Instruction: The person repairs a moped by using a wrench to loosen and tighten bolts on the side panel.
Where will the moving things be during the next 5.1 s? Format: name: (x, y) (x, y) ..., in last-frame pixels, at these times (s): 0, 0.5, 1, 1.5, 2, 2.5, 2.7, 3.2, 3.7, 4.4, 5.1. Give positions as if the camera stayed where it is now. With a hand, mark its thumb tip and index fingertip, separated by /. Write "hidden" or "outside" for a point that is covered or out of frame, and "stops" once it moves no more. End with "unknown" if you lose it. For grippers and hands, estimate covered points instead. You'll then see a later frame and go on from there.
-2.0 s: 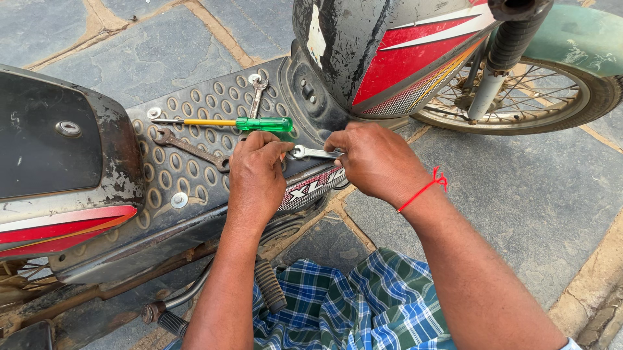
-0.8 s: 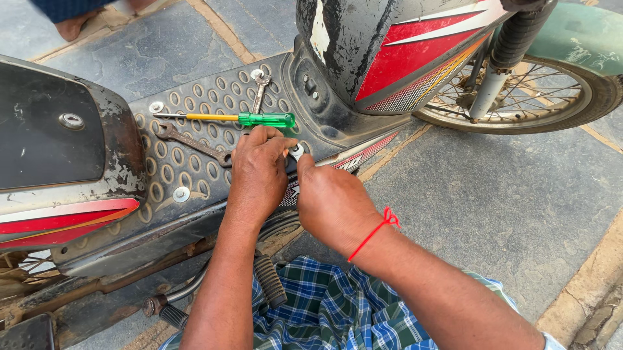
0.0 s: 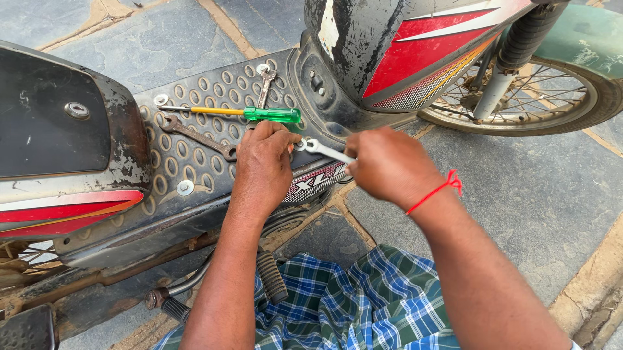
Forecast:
silver open-end wrench: (332, 153) (330, 141) (322, 142) (314, 163) (309, 164) (328, 151) (330, 143) (328, 144) (321, 147) (309, 164) (328, 147)
right hand: (351, 169)/(355, 163) (347, 148)/(345, 141) (340, 145)/(333, 140) (316, 187)/(324, 171) (320, 184)/(326, 174) (350, 164)/(345, 155) (349, 152)/(346, 142) (347, 151)/(345, 142) (339, 157)/(338, 146) (319, 184)/(325, 174) (347, 160)/(349, 146)

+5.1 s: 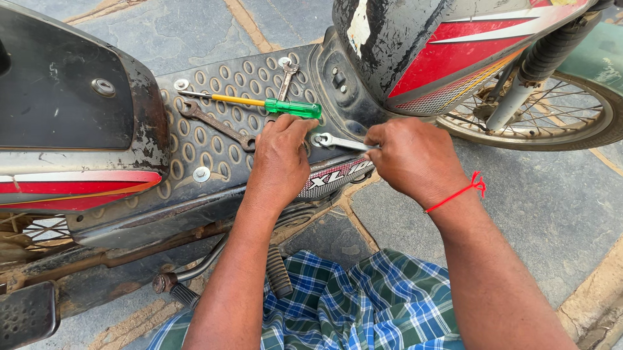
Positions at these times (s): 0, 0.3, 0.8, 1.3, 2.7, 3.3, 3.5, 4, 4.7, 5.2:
silver open-end wrench: (349, 144) (344, 140) (340, 151) (326, 156) (340, 149) (342, 157) (347, 147) (344, 138) stops
left hand: (296, 147)/(316, 122) (298, 146)/(318, 127) (303, 150)/(322, 134) (297, 141)/(315, 126) (307, 148)/(322, 134) (296, 145)/(316, 130) (298, 146)/(314, 131) (297, 145)/(315, 129) (305, 143)/(317, 134) (305, 144)/(316, 135)
right hand: (368, 158)/(370, 145) (365, 150)/(364, 141) (355, 165)/(356, 154) (338, 181)/(341, 172) (350, 164)/(358, 155) (363, 169)/(364, 166) (363, 164)/(371, 154) (364, 147)/(365, 138) (367, 140)/(360, 137) (369, 141)/(359, 137)

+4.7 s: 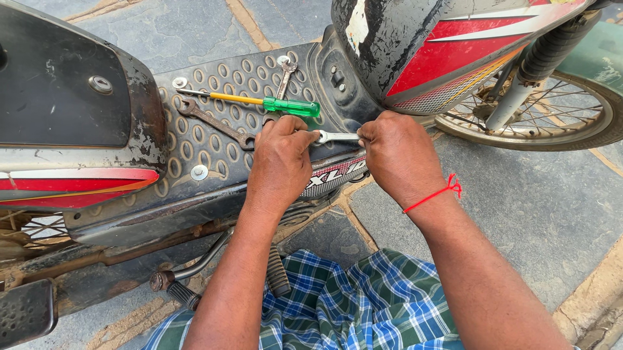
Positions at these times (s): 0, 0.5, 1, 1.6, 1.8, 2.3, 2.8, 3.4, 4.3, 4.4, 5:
silver open-end wrench: (341, 137) (340, 137) (340, 139) (343, 156) (338, 150) (241, 163) (218, 167) (220, 166) (205, 193) (206, 193) (227, 176)
silver bolt with washer: (317, 138) (317, 138) (317, 138) (305, 142) stops
left hand: (305, 143)/(317, 135) (306, 144)/(317, 136) (311, 151)/(318, 140) (292, 150)/(308, 123) (234, 163)/(249, 130) (165, 207)/(176, 183) (174, 202)/(182, 175) (182, 196)/(185, 161) (180, 192)/(187, 160) stops
right hand: (367, 140)/(360, 137) (369, 141)/(359, 137) (366, 143)/(358, 142) (359, 164)/(360, 164) (360, 164)/(363, 162) (259, 168)/(261, 163) (242, 161)/(240, 162) (242, 165)/(241, 161) (220, 217)/(223, 205) (223, 220)/(228, 206) (244, 188)/(250, 175)

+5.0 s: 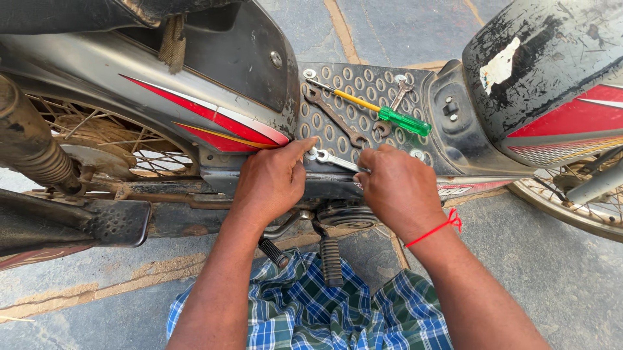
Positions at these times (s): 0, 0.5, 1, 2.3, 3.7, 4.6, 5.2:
silver open-end wrench: (344, 163) (337, 155) (338, 151) (336, 152) (351, 160) (337, 149) (325, 167)
right hand: (356, 179)/(364, 169) (356, 162)/(355, 158) (358, 154)/(357, 149) (359, 159)/(346, 151) (369, 165)/(363, 158) (358, 154)/(349, 145) (337, 190)/(338, 185)

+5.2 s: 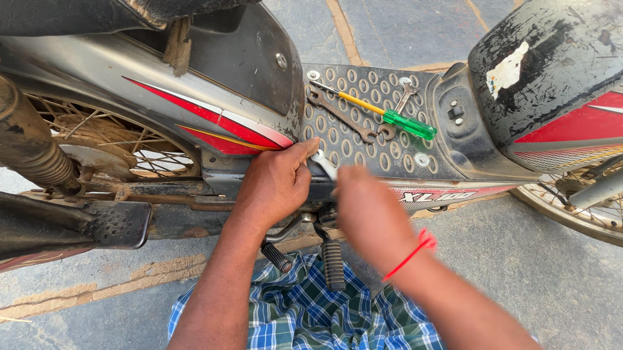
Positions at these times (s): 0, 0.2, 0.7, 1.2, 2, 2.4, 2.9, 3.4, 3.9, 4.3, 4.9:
silver open-end wrench: (330, 170) (322, 173) (341, 176) (356, 156) (342, 153) (343, 158) (330, 173) (366, 178) (463, 169) (453, 174) (452, 172)
left hand: (303, 167)/(316, 140) (303, 166)/(315, 141) (305, 165)/(317, 140) (305, 166)/(318, 139) (306, 167)/(319, 136) (306, 168)/(319, 138) (307, 166)/(319, 140) (314, 169)/(322, 147) (384, 192)/(382, 164) (416, 201)/(416, 163) (417, 201)/(418, 161)
right hand: (342, 194)/(343, 189) (330, 207)/(333, 199) (352, 197)/(357, 185) (373, 163)/(371, 156) (365, 160)/(354, 151) (355, 167)/(358, 162) (343, 200)/(345, 194) (384, 191)/(382, 177) (480, 183)/(479, 172) (468, 186)/(467, 175) (470, 181)/(466, 171)

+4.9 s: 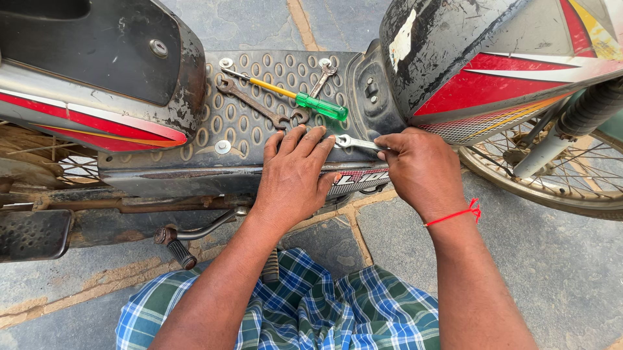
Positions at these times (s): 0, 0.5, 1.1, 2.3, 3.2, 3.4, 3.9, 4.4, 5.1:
silver open-end wrench: (364, 145) (361, 146) (358, 153) (352, 157) (343, 162) (344, 162) (367, 154) (363, 149) (358, 151)
right hand: (381, 152)/(378, 143) (386, 159)/(373, 147) (369, 168)/(370, 154) (356, 172)/(361, 165) (336, 183)/(349, 186) (339, 184)/(350, 187) (384, 170)/(385, 160) (378, 160)/(380, 149) (363, 159)/(371, 163)

